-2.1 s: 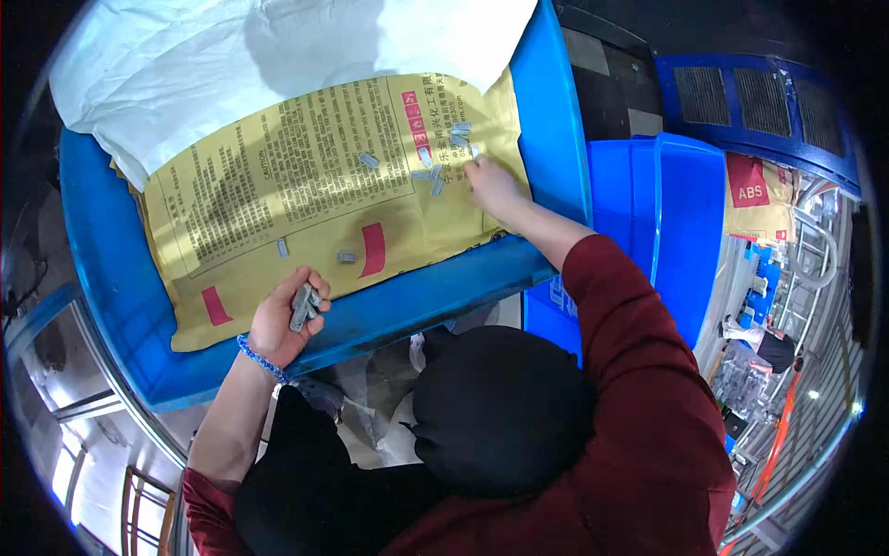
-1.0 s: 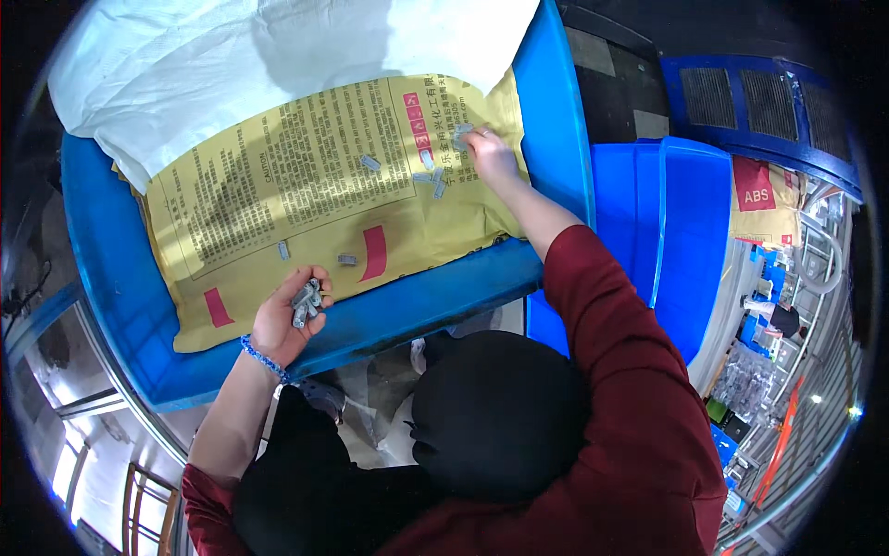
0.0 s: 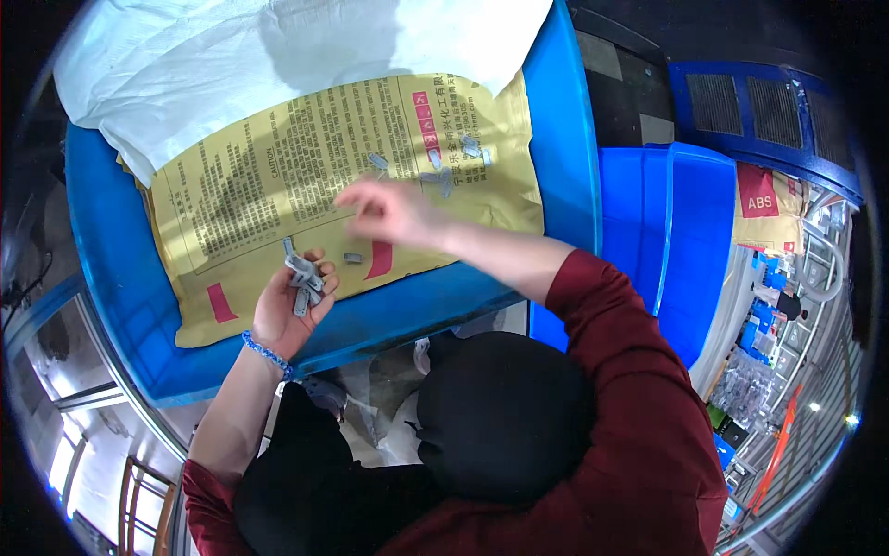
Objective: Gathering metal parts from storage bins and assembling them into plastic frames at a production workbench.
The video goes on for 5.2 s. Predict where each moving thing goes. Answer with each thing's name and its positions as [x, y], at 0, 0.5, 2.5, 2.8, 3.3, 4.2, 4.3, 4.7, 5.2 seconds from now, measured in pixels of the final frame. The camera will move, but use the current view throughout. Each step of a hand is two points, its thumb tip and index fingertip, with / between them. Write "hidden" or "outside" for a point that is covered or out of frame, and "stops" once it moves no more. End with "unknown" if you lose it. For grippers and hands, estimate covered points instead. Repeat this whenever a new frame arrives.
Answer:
handful of small gray parts: [304, 281] [303, 296] [205, 321] [201, 321] [186, 344] [188, 341] stops
small bunch of gray parts: [439, 175] [439, 175] hidden hidden hidden [345, 209] hidden hidden hidden
small gray rectangular part: [353, 257] [353, 257] [353, 257] [353, 257] [353, 257] [353, 257] [353, 257] [316, 237] [326, 242]
left hand: [293, 258]/[320, 256] [291, 260]/[310, 273] [177, 294]/[205, 297] [173, 295]/[199, 292] [159, 321]/[177, 317] stops
right hand: [350, 227]/[344, 203] [469, 141]/[472, 130] [373, 224]/[348, 193] [364, 269]/[329, 259] [305, 261]/[294, 255] [322, 198]/[325, 199] [320, 225]/[317, 209] [332, 237]/[320, 219] [335, 239]/[327, 231]

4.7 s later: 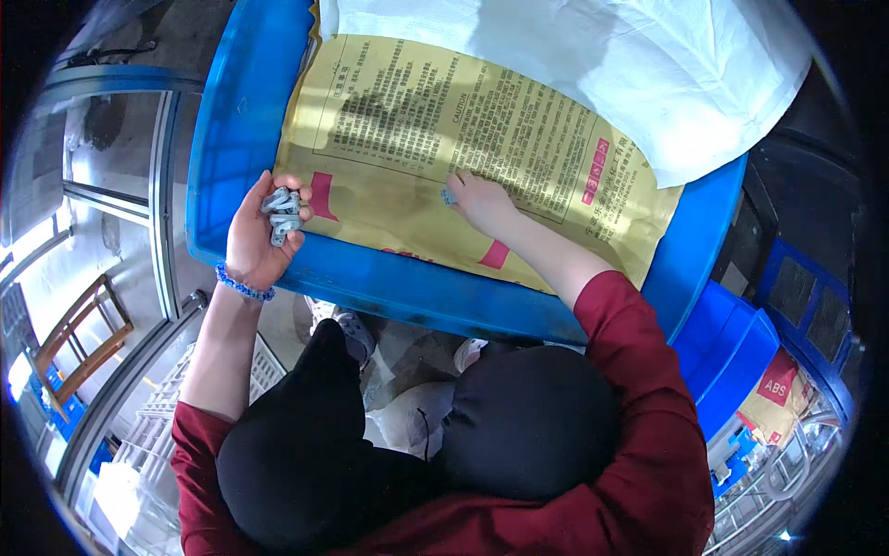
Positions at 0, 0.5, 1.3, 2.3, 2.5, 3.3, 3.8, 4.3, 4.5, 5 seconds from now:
handful of small gray parts: [282, 214] [285, 213] [278, 191] hidden hidden hidden hidden hidden hidden hidden
small bunch of gray parts: hidden hidden [518, 227] hidden hidden hidden outside [253, 545] [253, 538] [253, 523]
small gray rectangular part: hidden hidden hidden hidden hidden hidden hidden [250, 131] [205, 150] hidden
left hand: [266, 175]/[291, 184] [268, 175]/[292, 183] [251, 136]/[306, 123] unknown
right hand: [456, 205]/[456, 184] [460, 210]/[457, 198] [493, 172]/[491, 213] unknown

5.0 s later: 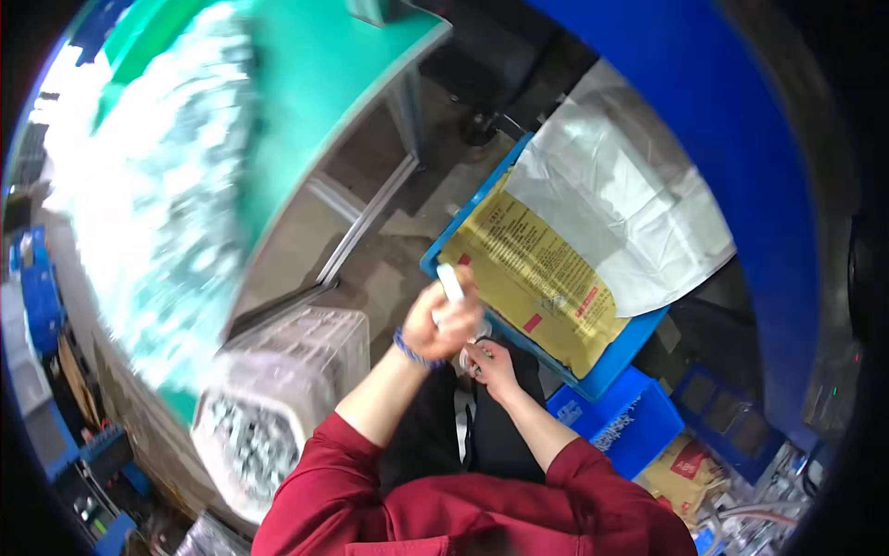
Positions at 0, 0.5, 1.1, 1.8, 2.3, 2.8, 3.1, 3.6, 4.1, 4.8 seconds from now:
handful of small gray parts: hidden hidden outside outside outside [130, 531] [90, 464] [54, 360] [35, 263] [77, 114]
small bunch of gray parts: [475, 370] [403, 513] outside outside outside [138, 465] [122, 429] [82, 327] [81, 160] [98, 136]
right hand: [470, 349]/[472, 361] [439, 453]/[457, 463] outside outside [215, 555]/outside [123, 451]/[128, 461] [108, 412]/[110, 422] [72, 304]/[72, 315] [76, 142]/[78, 152] [97, 118]/[112, 117]

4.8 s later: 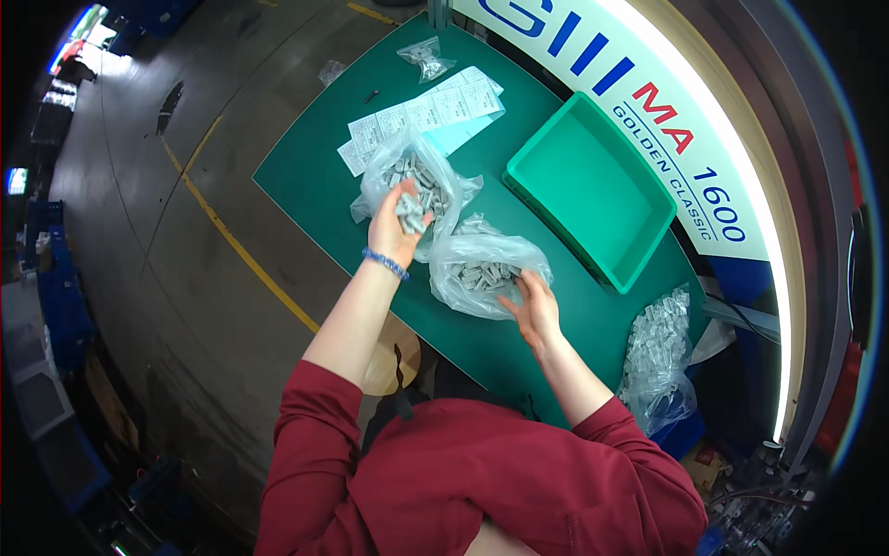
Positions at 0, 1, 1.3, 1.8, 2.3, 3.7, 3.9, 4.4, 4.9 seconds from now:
left hand: [401, 190]/[410, 186] [132, 432]/[132, 427] [90, 489]/[90, 486] unknown
right hand: [526, 274]/[522, 268] [165, 417]/[147, 398] unknown

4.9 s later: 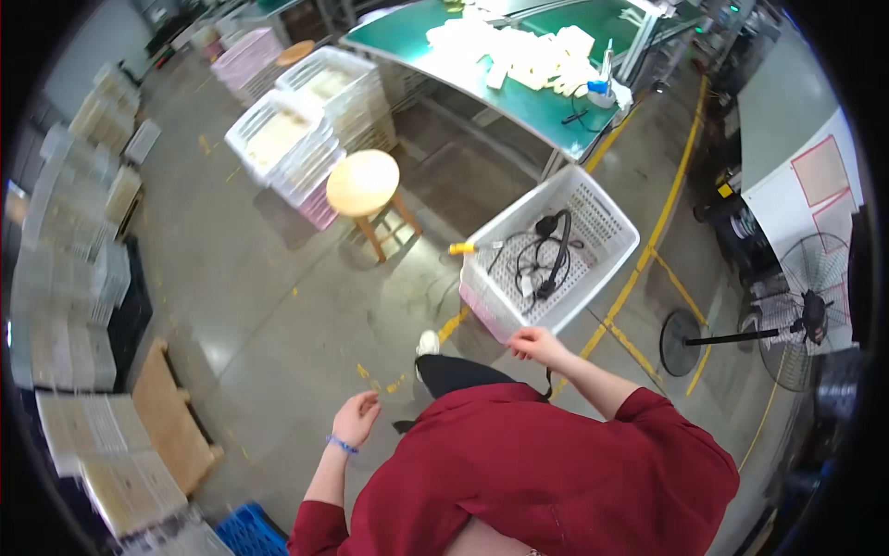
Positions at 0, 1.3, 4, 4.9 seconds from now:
blue-handled gas torch: [601, 81] [610, 101] [595, 76] [595, 76]
thin tool with cloth-wrapped tip: hidden hidden outside [518, 87]
left hand: [382, 412]/[379, 401] [408, 156]/[411, 159] [423, 17]/[421, 2] [461, 67]/[475, 56]
right hand: [511, 345]/[509, 349] [597, 109]/[611, 120] outside [499, 94]/[502, 83]

